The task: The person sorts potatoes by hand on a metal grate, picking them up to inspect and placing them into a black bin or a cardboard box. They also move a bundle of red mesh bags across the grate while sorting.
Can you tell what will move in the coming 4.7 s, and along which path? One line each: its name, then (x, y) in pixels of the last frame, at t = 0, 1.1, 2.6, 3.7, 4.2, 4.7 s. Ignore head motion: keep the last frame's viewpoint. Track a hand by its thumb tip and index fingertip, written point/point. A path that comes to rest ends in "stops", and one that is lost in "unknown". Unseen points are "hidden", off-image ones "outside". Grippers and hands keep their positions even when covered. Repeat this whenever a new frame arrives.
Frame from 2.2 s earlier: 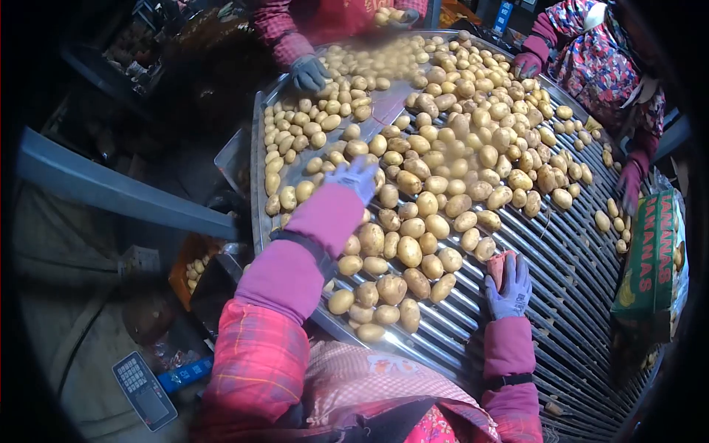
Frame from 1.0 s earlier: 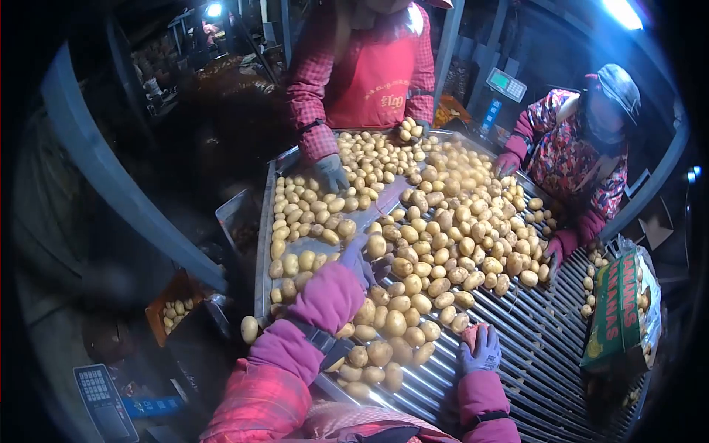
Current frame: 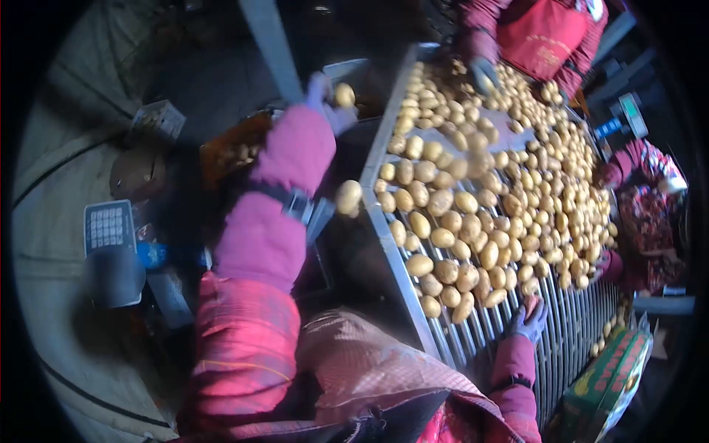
left hand: (346, 95)/(331, 80) (440, 219)/(450, 188) (292, 158)/(324, 158) (273, 138)/(285, 133) (463, 285)/(489, 261) (495, 177)/(502, 150)

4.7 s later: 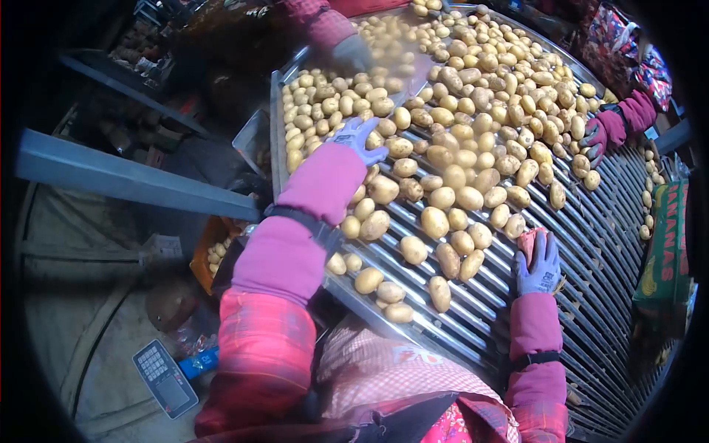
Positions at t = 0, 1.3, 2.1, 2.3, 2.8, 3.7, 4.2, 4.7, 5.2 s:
handful of scabby potatoes: hidden (270, 202) (196, 270) hidden hidden hidden hidden hidden hidden
yellow potato: hidden hidden hidden hidden hidden hidden (385, 259) (189, 282) hidden
left hand: (386, 151)/(376, 118) (232, 195)/(266, 184) (182, 278)/(191, 267) (192, 245)/(208, 236) (356, 176)/(353, 162) (388, 269)/(391, 244) (379, 285)/(382, 251) (178, 288)/(189, 275) (373, 203)/(375, 176)

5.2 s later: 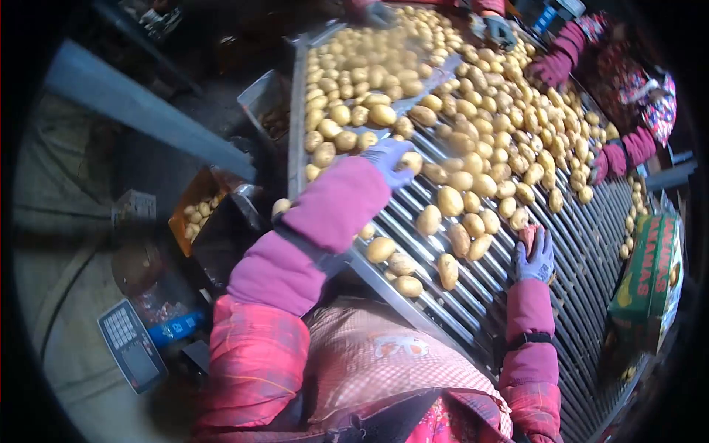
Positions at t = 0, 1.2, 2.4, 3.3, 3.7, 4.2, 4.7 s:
bundle of red mesh bags: (530, 237) (543, 227) stops
pair of large round potatoes: hidden (320, 223) (384, 245) (401, 205) (404, 200) (398, 198) (395, 197)
large yellow potato: hidden hidden hidden hidden hidden (455, 156) (457, 193)
left hand: (401, 172)/(406, 146) (297, 206)/(332, 210) (388, 210)/(403, 204) (395, 183)/(415, 184) (389, 174)/(402, 165) (380, 171)/(410, 177) (379, 170)/(413, 173)
right hand: (521, 246)/(541, 227) (420, 228)/(417, 190) (433, 197)/(442, 174) (492, 185)/(496, 164) (441, 142)/(451, 125) (466, 153)/(454, 136) (468, 197)/(459, 176)

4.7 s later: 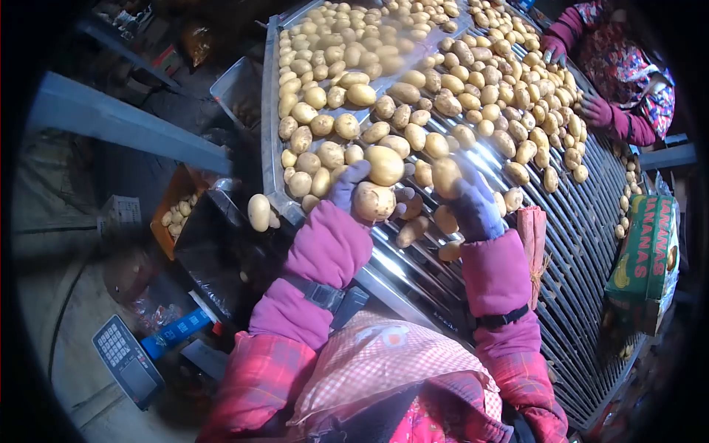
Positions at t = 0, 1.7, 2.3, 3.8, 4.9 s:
handful of oblong potatoes: (412, 231) (412, 231) (412, 231) (408, 214) (401, 211)
left hand: (358, 156)/(397, 157) (157, 236)/(164, 228) (402, 211)/(408, 193) (390, 179)/(425, 188) (389, 180)/(413, 179)
right hand: (460, 182)/(449, 158) (399, 233)/(390, 219) (514, 233)/(518, 219) (531, 152)/(539, 147) (491, 150)/(504, 131)

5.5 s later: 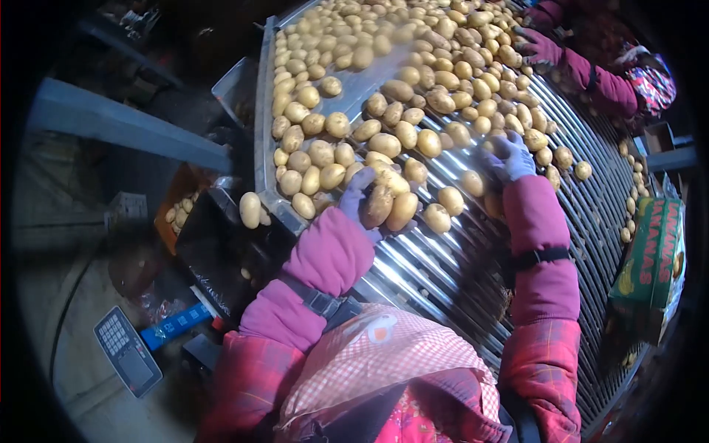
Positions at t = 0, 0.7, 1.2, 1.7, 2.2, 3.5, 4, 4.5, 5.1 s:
handful of oblong potatoes: (389, 202) (350, 248) (206, 271) (185, 258) hidden hidden hidden hidden hidden
pair of yellow potatoes: (495, 145) (385, 223) (321, 237) (282, 250) (204, 249) hidden hidden hidden hidden
left hand: (363, 169)/(398, 171) (337, 210)/(365, 204) (179, 263)/(202, 240) (165, 256)/(176, 244) (199, 246)/(210, 240) (351, 199)/(372, 200) (389, 193)/(404, 199) (394, 193)/(413, 207) (393, 192)/(411, 204)
right hand: (482, 153)/(488, 138) (378, 245)/(372, 199) (325, 255)/(322, 225) (287, 264)/(285, 237) (216, 275)/(199, 243) (545, 208)/(556, 195) (534, 132)/(549, 127) (475, 97)/(487, 79) (394, 97)/(394, 67)

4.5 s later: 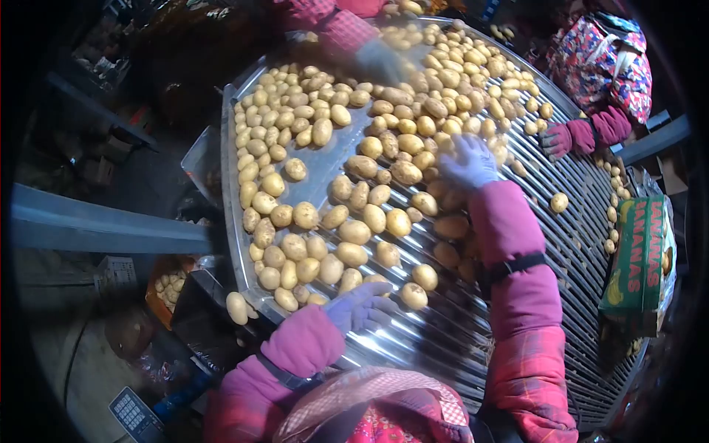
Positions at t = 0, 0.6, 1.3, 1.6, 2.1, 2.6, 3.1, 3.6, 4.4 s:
small potato: hidden hidden hidden hidden hidden hidden hidden (364, 306) (351, 315)
left hand: (369, 287)/(390, 290) (367, 286)/(387, 287) (358, 281)/(387, 286) (358, 278)/(388, 284) (358, 281)/(387, 285) (360, 282)/(387, 282) (357, 289)/(371, 286) (353, 283)/(376, 286) (357, 288)/(377, 293)
right hand: (442, 162)/(453, 136) (357, 189)/(354, 154) (493, 181)/(496, 159) (551, 187)/(561, 186) (466, 154)/(465, 143) (444, 147)/(449, 143) (477, 238)/(488, 211) (457, 211)/(468, 188) (483, 233)/(495, 204)

